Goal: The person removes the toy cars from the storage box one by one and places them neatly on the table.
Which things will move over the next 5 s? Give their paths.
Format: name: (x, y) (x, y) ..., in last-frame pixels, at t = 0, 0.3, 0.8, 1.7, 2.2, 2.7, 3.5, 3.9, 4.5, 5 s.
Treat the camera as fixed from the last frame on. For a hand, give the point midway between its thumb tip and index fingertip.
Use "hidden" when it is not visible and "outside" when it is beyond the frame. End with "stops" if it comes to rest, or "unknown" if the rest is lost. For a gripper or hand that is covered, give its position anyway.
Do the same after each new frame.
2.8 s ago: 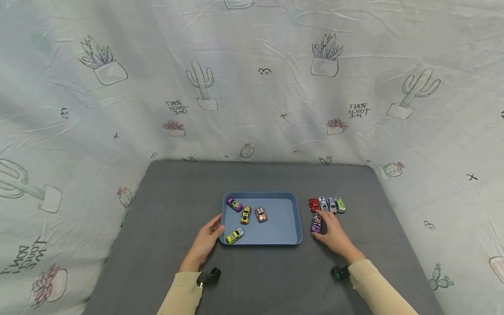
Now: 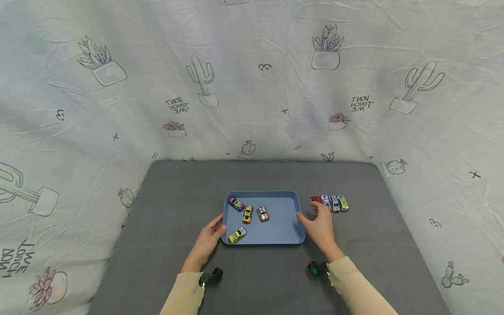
orange and white toy car: (263, 214) (263, 214) (263, 214) (263, 213) (264, 213) (264, 214) (280, 202) (302, 201) (327, 206) (335, 214)
right hand: (302, 210) (284, 209) (267, 211) (261, 215) (261, 217) (262, 219) (278, 206) (301, 204) (326, 210) (334, 217)

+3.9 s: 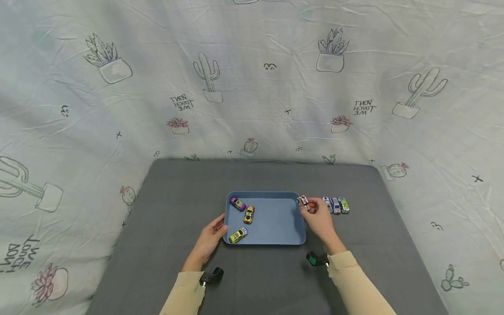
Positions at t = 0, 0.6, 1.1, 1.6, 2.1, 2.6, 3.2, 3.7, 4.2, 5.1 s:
orange and white toy car: (304, 203) (329, 210) (336, 217) (334, 219) (333, 220) (332, 220) (334, 222) stops
right hand: (302, 206) (327, 213) (335, 221) (334, 223) (333, 223) (333, 223) (336, 216) (308, 210) (266, 223) (241, 237)

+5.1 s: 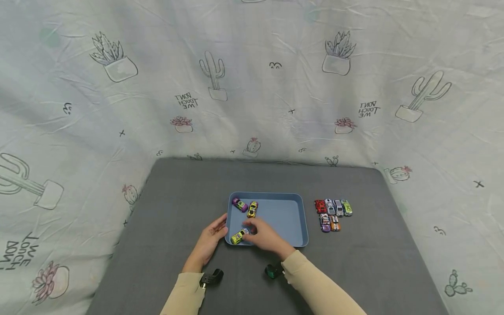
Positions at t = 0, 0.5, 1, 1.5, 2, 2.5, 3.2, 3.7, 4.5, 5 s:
lime yellow and white toy car: (239, 235) (240, 235) (242, 235) (251, 228) (283, 210) (311, 208) (343, 218) (349, 223) (349, 225) (348, 228)
right hand: (240, 232) (237, 237) (239, 239) (248, 231) (281, 213) (310, 211) (343, 220) (349, 226) stops

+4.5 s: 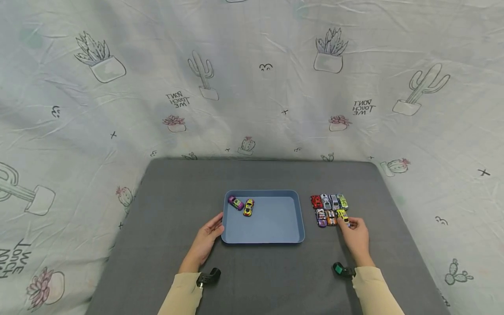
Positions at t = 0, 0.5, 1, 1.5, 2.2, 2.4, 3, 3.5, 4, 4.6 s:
right hand: (344, 220) (343, 221) (343, 221) (343, 220) (341, 219) (336, 217) (296, 207) (261, 209) (247, 209) (245, 210)

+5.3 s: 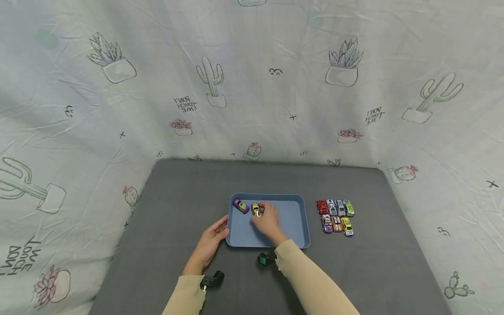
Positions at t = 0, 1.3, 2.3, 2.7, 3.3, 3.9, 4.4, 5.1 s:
yellow and black toy car: (256, 210) (286, 209) (334, 219) (346, 220) (356, 224) (360, 228) (355, 229) (355, 235)
right hand: (253, 213) (282, 210) (331, 217) (345, 220) (357, 225) (361, 231) (359, 231) (350, 219)

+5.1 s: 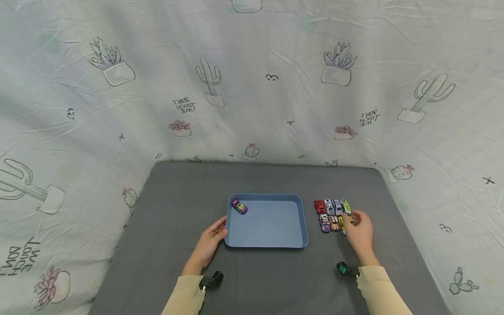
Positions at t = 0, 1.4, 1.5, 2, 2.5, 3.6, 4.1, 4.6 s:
purple and green toy car: (239, 207) (239, 207) (239, 207) (239, 207) (241, 210) (290, 203) (322, 227) (331, 247)
right hand: (348, 214) (243, 212) (241, 212) (238, 212) (239, 214) (289, 209) (322, 235) (333, 252)

